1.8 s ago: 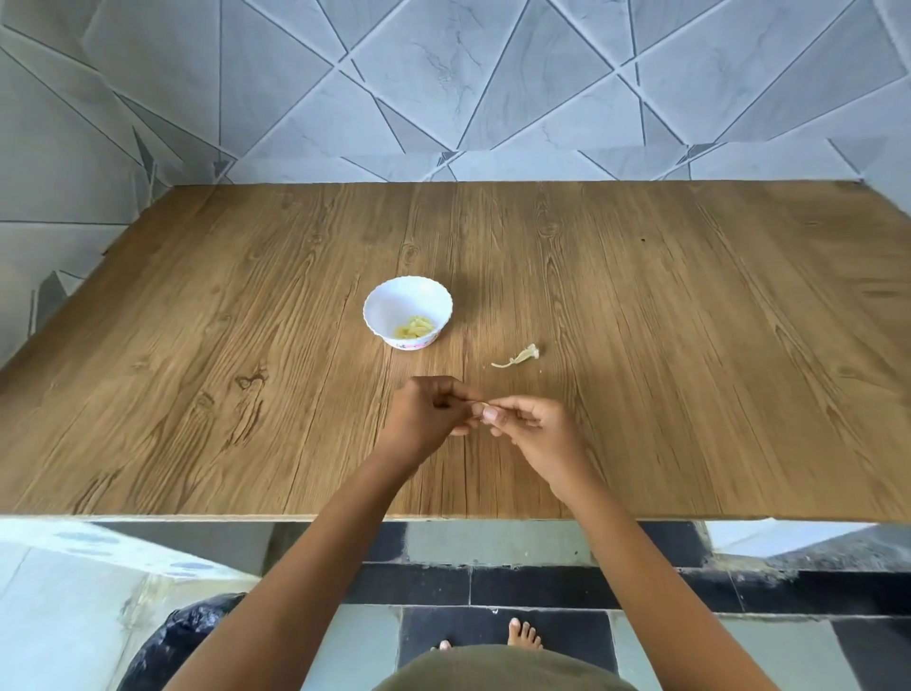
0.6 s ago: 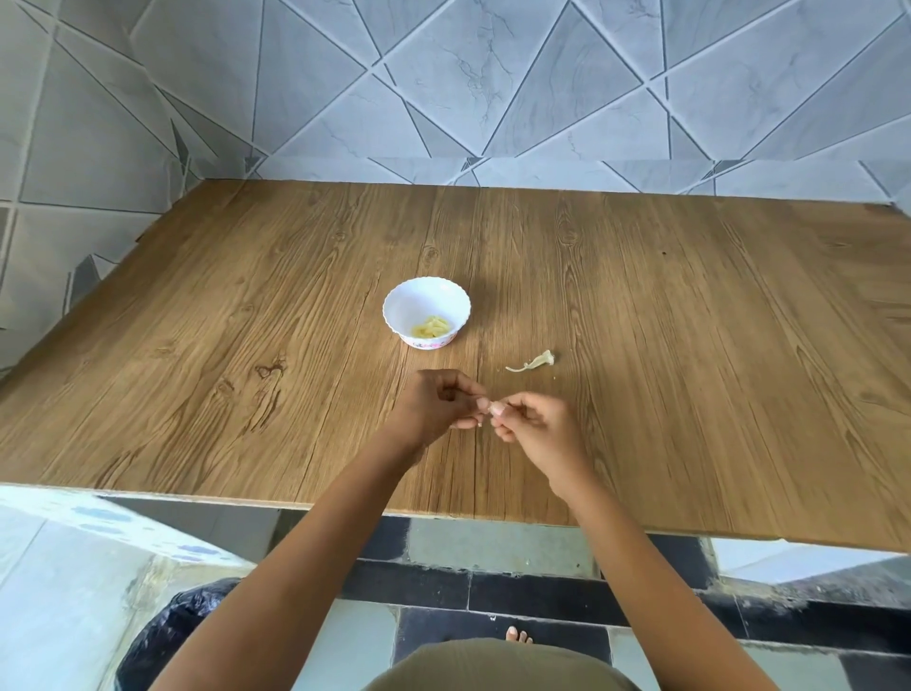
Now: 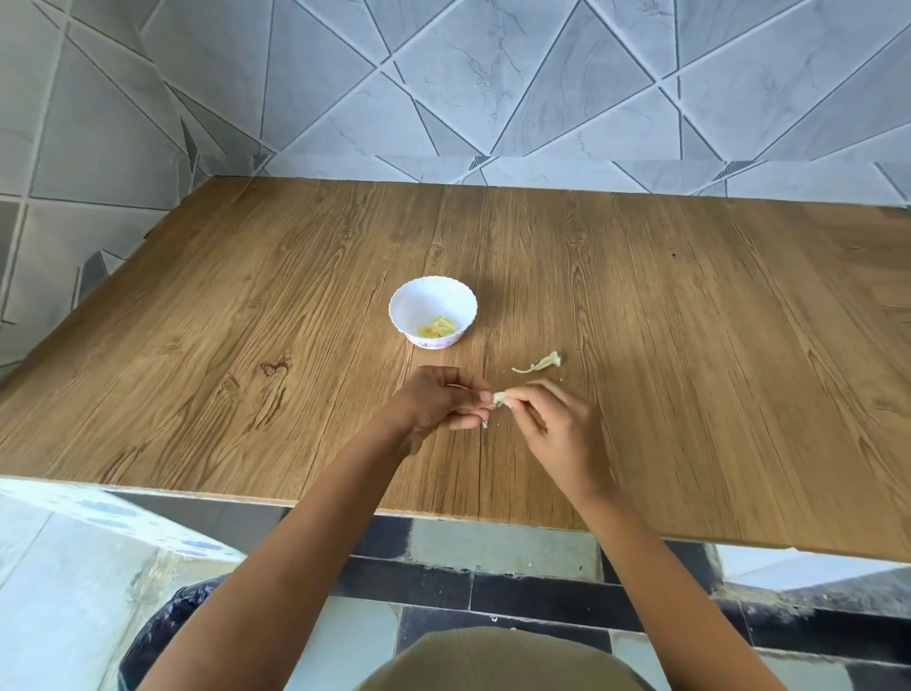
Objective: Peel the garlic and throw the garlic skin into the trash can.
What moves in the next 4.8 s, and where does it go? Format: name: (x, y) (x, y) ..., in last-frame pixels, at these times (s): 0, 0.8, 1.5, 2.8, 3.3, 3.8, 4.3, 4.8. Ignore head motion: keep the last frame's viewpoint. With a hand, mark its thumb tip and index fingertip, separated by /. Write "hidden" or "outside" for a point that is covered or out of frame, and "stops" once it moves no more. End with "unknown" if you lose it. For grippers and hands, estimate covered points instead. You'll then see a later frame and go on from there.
small garlic clove: (498, 398) (498, 395) (490, 398) (504, 394) (502, 394) (397, 392) stops
left hand: (491, 398)/(490, 391) (489, 394)/(475, 382) (477, 403)/(464, 384) (489, 404)/(485, 385) (483, 402)/(492, 390) (385, 390)/(386, 390) (406, 389)/(411, 385) (437, 398)/(444, 397)
right hand: (511, 395)/(510, 395) (509, 399)/(501, 395) (496, 406)/(495, 401) (506, 399)/(506, 383) (501, 403)/(499, 401) (483, 432)/(486, 407) (456, 435)/(450, 397) (501, 447)/(477, 436)

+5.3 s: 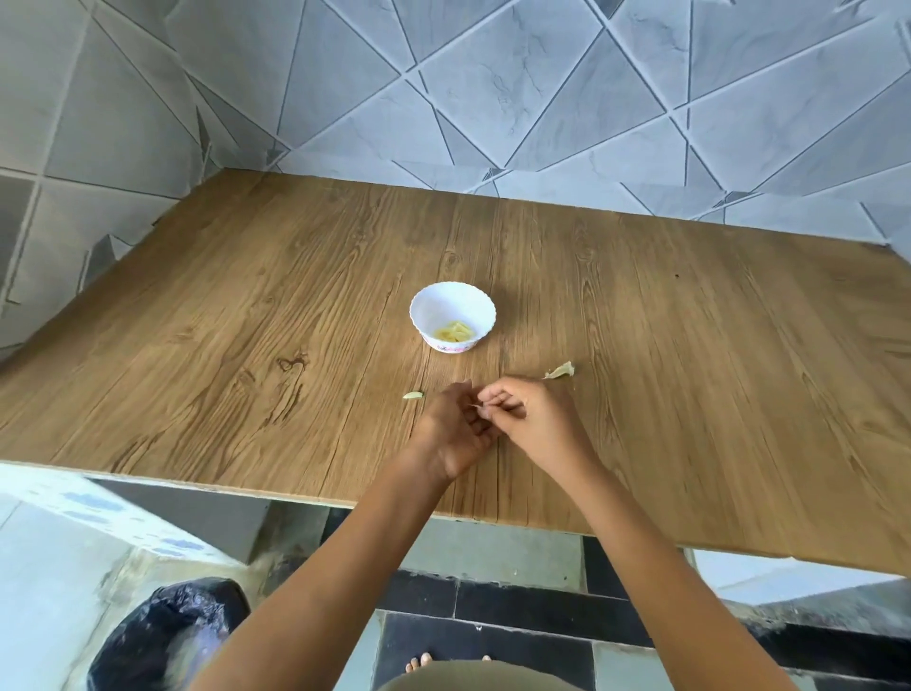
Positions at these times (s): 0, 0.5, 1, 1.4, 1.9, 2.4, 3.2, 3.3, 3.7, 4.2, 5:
bits of garlic skin: (478, 409) (480, 417) (481, 425) (477, 420) (469, 419) (427, 431) (430, 439) (428, 441) (457, 428) (445, 427) (468, 432)
left hand: (473, 385)/(493, 390) (471, 389)/(487, 393) (474, 391)/(498, 394) (471, 389)/(494, 394) (464, 389)/(490, 391) (426, 397)/(451, 393) (430, 405)/(454, 401) (428, 406)/(453, 403) (452, 400)/(475, 398) (444, 397)/(472, 395) (461, 403)/(492, 401)
right hand: (485, 409)/(477, 400) (477, 415)/(478, 412) (482, 409)/(478, 384) (493, 415)/(484, 355) (489, 410)/(472, 388) (533, 447)/(539, 417) (493, 460)/(482, 468) (492, 449)/(478, 455) (484, 419)/(457, 405) (494, 442)/(487, 426) (487, 431)/(489, 424)

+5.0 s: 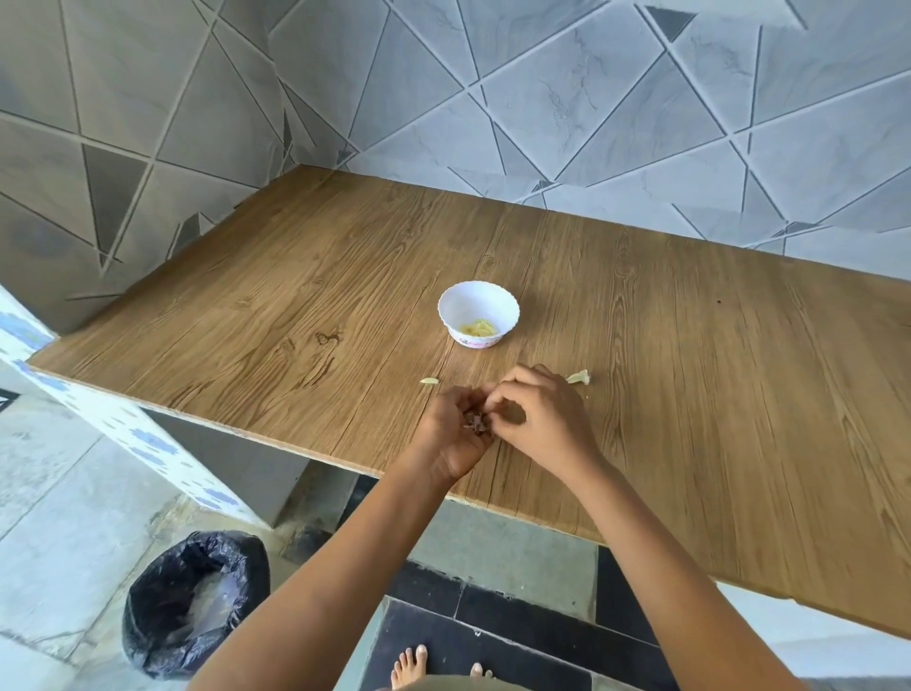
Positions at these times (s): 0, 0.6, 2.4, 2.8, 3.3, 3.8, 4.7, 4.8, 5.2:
bits of garlic skin: (475, 422) (418, 429) hidden hidden hidden hidden hidden hidden hidden
left hand: (470, 392)/(498, 393) (408, 399)/(437, 391) (138, 612)/(163, 600) (142, 607)/(165, 595) (130, 599)/(149, 591) (56, 511)/(50, 483) (430, 378)/(438, 377) (429, 377)/(431, 382) (468, 303)/(482, 312)
right hand: (489, 420)/(491, 413) (467, 397)/(453, 385) (184, 607)/(194, 603) (185, 591)/(199, 583) (171, 577)/(181, 563) (114, 493)/(126, 466) (527, 434)/(569, 396) (525, 430)/(565, 401) (527, 427)/(556, 421)

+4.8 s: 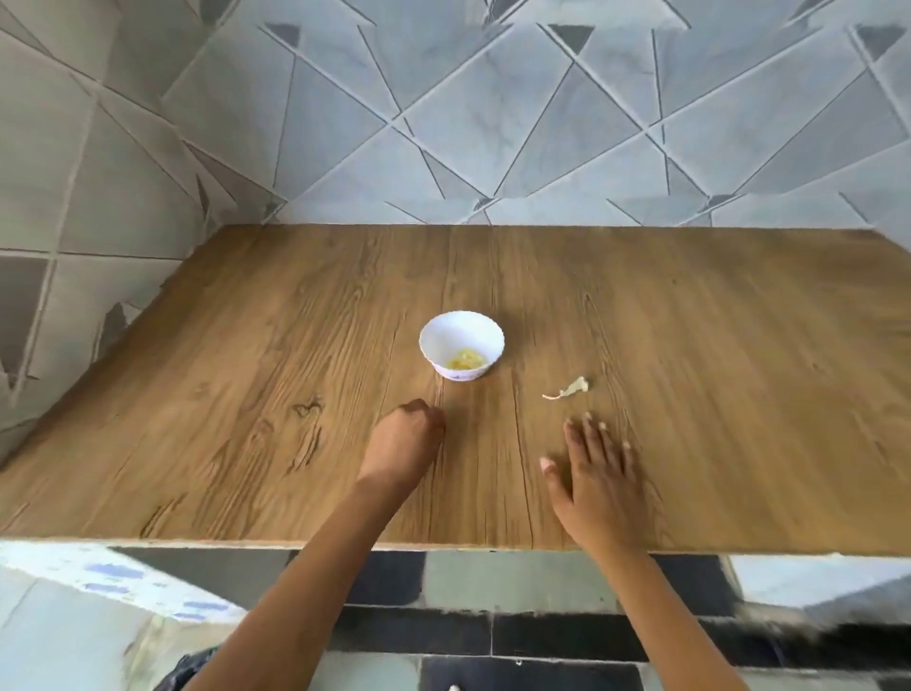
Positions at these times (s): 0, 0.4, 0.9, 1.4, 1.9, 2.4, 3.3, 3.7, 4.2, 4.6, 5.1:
bits of garlic skin: hidden hidden hidden hidden hidden hidden hidden hidden hidden (547, 424) (544, 457)
left hand: (431, 423)/(432, 427) (450, 337)/(465, 342) (569, 384)/(569, 374) (569, 381)/(573, 382) (537, 412)/(542, 404) (520, 449)/(517, 455) (539, 441)/(536, 447) (537, 432)/(535, 440) (533, 445)/(538, 452) (525, 422)/(528, 427) (544, 439)/(542, 431)
right hand: (550, 457)/(573, 414) (546, 451)/(568, 436) (603, 403)/(602, 377) (591, 377)/(584, 367) (579, 386)/(579, 379) (561, 467)/(564, 441) (554, 443)/(552, 452) (551, 434)/(553, 449) (557, 443)/(555, 452) (552, 438)/(547, 449) (552, 432)/(546, 441)

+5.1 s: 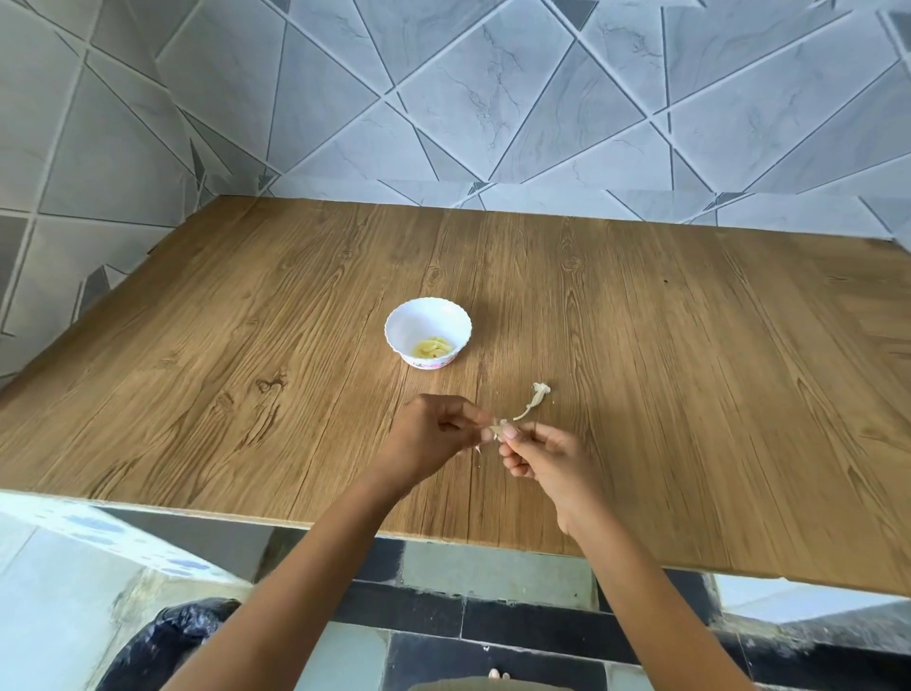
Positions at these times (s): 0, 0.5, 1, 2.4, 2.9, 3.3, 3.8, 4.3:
small garlic clove: (497, 430) (487, 424) (476, 430) (493, 431) (490, 426) (490, 424) (488, 424) (479, 421)
left hand: (491, 435)/(490, 427) (476, 425)/(482, 422) (456, 427)/(466, 433) (477, 427)/(485, 426) (474, 424)/(482, 421) (476, 421)/(479, 424) (477, 425)/(482, 422) (467, 426)/(468, 416)
right hand: (499, 429)/(494, 437) (497, 425)/(490, 444) (478, 437)/(473, 433) (498, 431)/(490, 436) (495, 432)/(490, 424) (494, 436)/(489, 424) (511, 425)/(507, 445) (487, 432)/(483, 425)

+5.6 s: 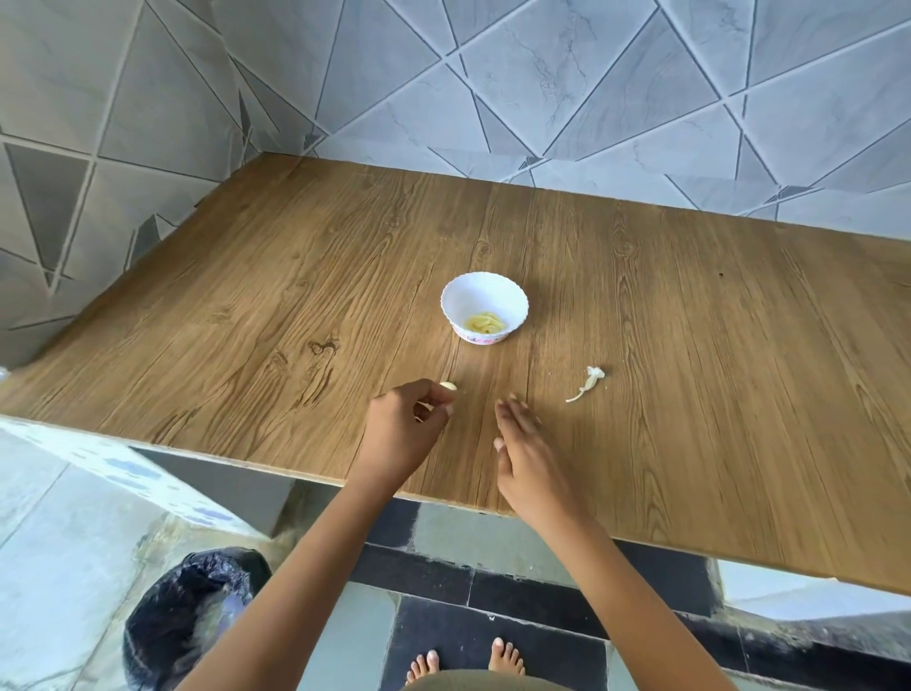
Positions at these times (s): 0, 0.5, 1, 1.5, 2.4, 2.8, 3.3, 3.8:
bits of garlic skin: hidden (531, 460) (500, 413) (481, 416) (450, 419) (466, 421) (454, 429) (449, 425)
left hand: (445, 403)/(452, 396) (459, 406)/(466, 400) (483, 387)/(510, 396) (483, 384)/(503, 389) (441, 388)/(475, 384) (455, 390)/(487, 386) (443, 398)/(474, 392) (446, 394)/(469, 395)
right hand: (501, 437)/(500, 391) (550, 460)/(518, 445) (512, 408)/(489, 388) (495, 411)/(480, 405) (523, 424)/(493, 401) (526, 460)/(512, 451) (472, 419)/(443, 398) (479, 415)/(449, 396)

